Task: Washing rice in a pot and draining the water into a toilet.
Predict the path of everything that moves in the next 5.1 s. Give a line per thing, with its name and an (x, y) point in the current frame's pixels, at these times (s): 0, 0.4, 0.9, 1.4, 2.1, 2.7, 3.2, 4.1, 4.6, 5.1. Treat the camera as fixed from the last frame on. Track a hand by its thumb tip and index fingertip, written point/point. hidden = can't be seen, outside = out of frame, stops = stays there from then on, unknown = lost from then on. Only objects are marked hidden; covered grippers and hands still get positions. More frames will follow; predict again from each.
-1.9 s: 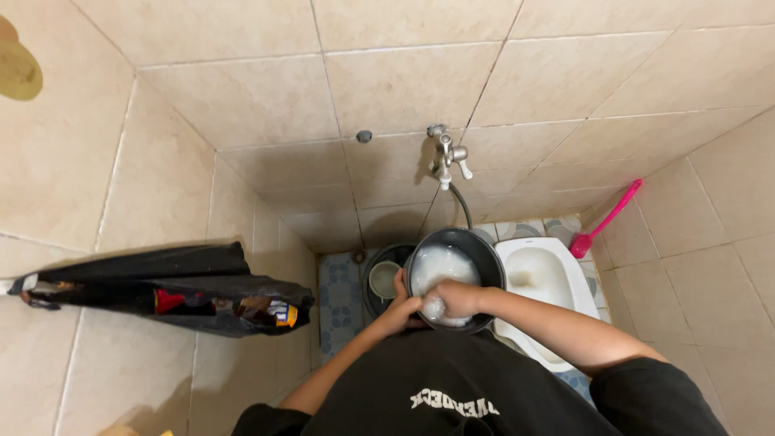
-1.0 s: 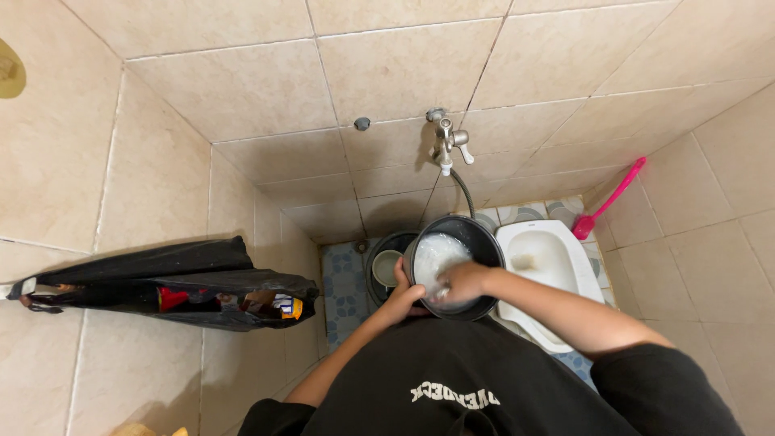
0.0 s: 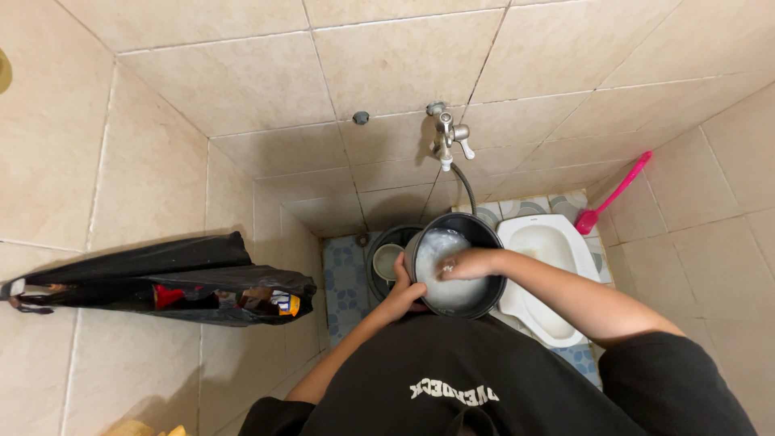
dark rice cooker pot: (457, 265) (462, 265) (462, 258) (469, 258) stops
left hand: (421, 286)/(403, 255) (428, 289)/(406, 250) (433, 285)/(404, 248) (440, 287)/(411, 251) (446, 288)/(413, 252) (451, 289)/(415, 252) (448, 288)/(412, 251) (450, 289)/(414, 248) (448, 288)/(414, 252) (451, 295)/(414, 254)
right hand: (440, 281)/(434, 273) (431, 291)/(421, 276) (443, 282)/(423, 265) (475, 279)/(455, 279) (456, 268)/(453, 249) (437, 263)/(437, 265) (456, 261)/(454, 249) (457, 247)/(440, 243) (458, 296)/(438, 276) (461, 250)/(445, 240)

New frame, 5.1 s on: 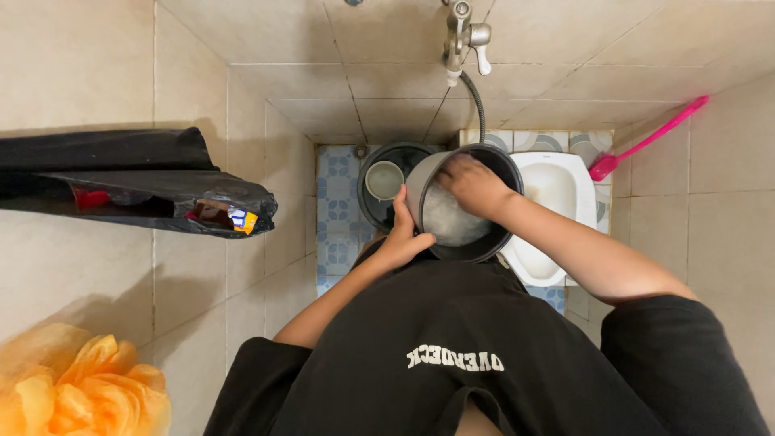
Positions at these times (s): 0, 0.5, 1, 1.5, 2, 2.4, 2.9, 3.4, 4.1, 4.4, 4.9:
dark rice cooker pot: (465, 202) (463, 199) (440, 175) (438, 149) (451, 146) (445, 147) (437, 148) (440, 148) (441, 148) (439, 146) (441, 156)
metal faucet lever: (460, 23) (460, 23) (460, 23) (452, 36) (459, 50) (459, 56) stops
left hand: (432, 236)/(401, 185) (429, 230)/(398, 184) (409, 203)/(398, 181) (413, 179)/(395, 162) (422, 175)/(403, 152) (415, 176)/(395, 156) (408, 179)/(391, 158) (409, 179)/(388, 156) (412, 177)/(392, 156) (410, 177)/(390, 157) (410, 185)/(391, 161)
right hand: (454, 189)/(439, 175) (431, 234)/(422, 208) (435, 186)/(418, 160) (466, 93)/(456, 86) (479, 94)/(484, 103) (417, 127)/(412, 132) (403, 129)/(402, 123) (413, 123)/(412, 122) (419, 123)/(423, 132) (421, 116)/(418, 125) (429, 139)/(414, 132)

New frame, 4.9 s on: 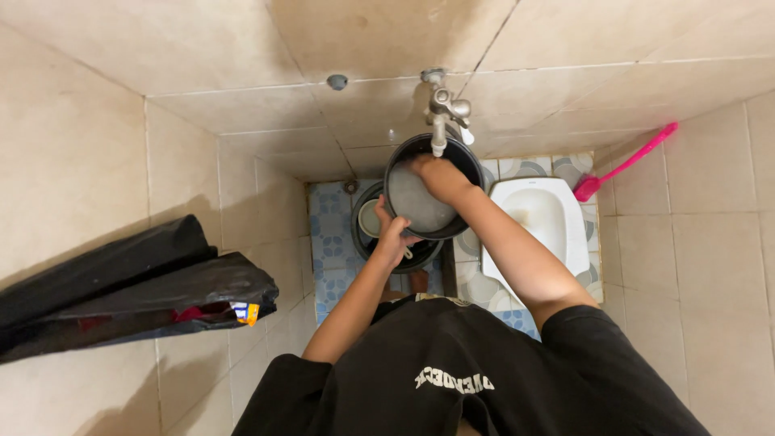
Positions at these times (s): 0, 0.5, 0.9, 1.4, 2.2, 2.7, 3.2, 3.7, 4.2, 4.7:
dark rice cooker pot: (434, 187) (462, 203) (520, 259) (517, 274) (519, 273) (520, 273) (533, 267) (469, 262) (420, 222) (434, 251)
metal faucet lever: (454, 111) (454, 111) (454, 111) (454, 111) (454, 111) (454, 111) (454, 111) (454, 111) (454, 111) (461, 167)
left hand: (405, 219)/(384, 193) (427, 229)/(415, 201) (480, 268)/(474, 248) (486, 269)/(483, 282) (492, 268)/(493, 281) (491, 269)/(499, 284) (492, 269)/(499, 282) (423, 253)/(437, 264) (389, 242)/(401, 232) (394, 265)/(396, 243)
right hand: (421, 174)/(406, 167) (470, 223)/(468, 213) (513, 305)/(525, 284) (518, 297)/(533, 297) (522, 288)/(534, 288) (522, 286)/(534, 286) (534, 304)/(548, 299) (489, 316)/(492, 303) (463, 242)/(476, 223) (460, 162)/(469, 138)

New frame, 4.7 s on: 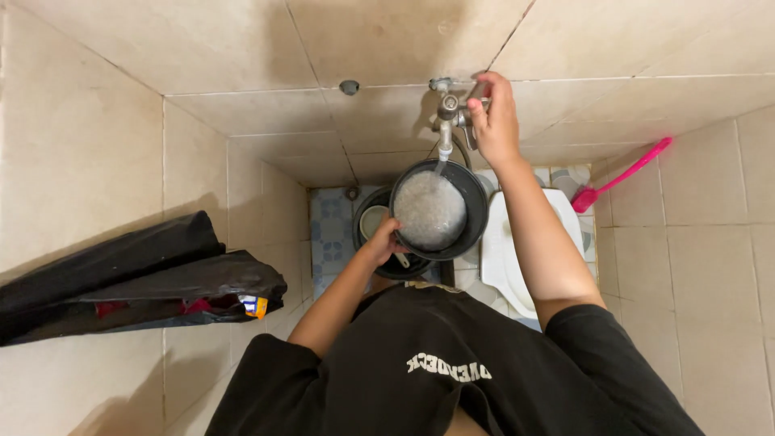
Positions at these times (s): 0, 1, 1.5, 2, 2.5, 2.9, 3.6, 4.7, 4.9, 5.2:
dark rice cooker pot: (438, 210) (460, 196) (453, 190) (445, 188) (436, 183) (441, 192) (454, 195) (513, 229) (515, 237) (505, 246)
metal faucet lever: (467, 103) (472, 100) (472, 100) (472, 100) (472, 100) (470, 93) (446, 83) stops
left hand: (399, 221)/(401, 204) (421, 206)/(422, 191) (414, 203)/(414, 188) (410, 205)/(405, 188) (402, 204)/(399, 188) (405, 212)/(400, 193) (416, 215)/(412, 193) (479, 244)/(463, 215) (476, 248)/(468, 221) (463, 252)/(463, 231)
right hand: (466, 96)/(476, 75) (439, 159)/(433, 163) (447, 179)/(449, 163) (424, 157)/(420, 161) (426, 163)/(426, 169) (474, 98)/(490, 91) (448, 193)/(456, 170) (544, 220)/(546, 212) (613, 197)/(614, 188) (627, 191)/(621, 191)

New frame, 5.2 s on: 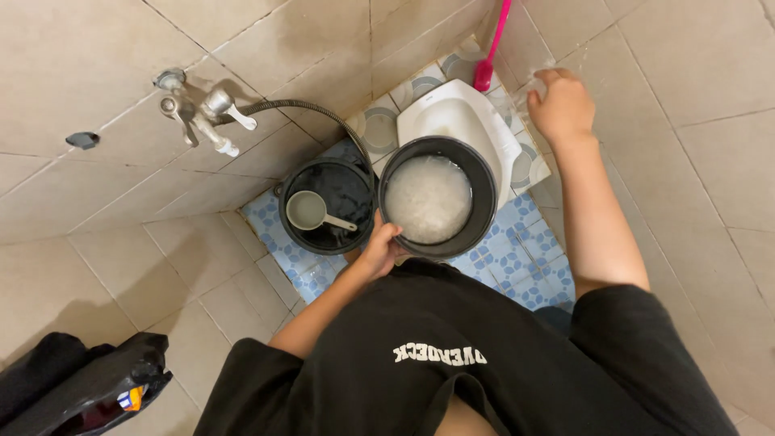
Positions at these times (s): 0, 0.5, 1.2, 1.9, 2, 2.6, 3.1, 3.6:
dark rice cooker pot: (437, 197) (435, 202) (429, 201) (431, 201) (431, 200) (430, 225) stops
left hand: (397, 227)/(393, 201) (394, 233)/(384, 199) (400, 230)/(372, 199) (394, 235)/(381, 200) (392, 233)/(383, 198) (400, 246)/(380, 198) (388, 237)/(378, 208) (387, 239)/(387, 210)
right hand: (527, 83)/(523, 84) (428, 220)/(431, 223) (416, 216)/(420, 235) (509, 87)/(522, 65) (506, 100)/(518, 80) (420, 232)/(421, 242) (458, 151)/(442, 169) (482, 266)/(481, 260)

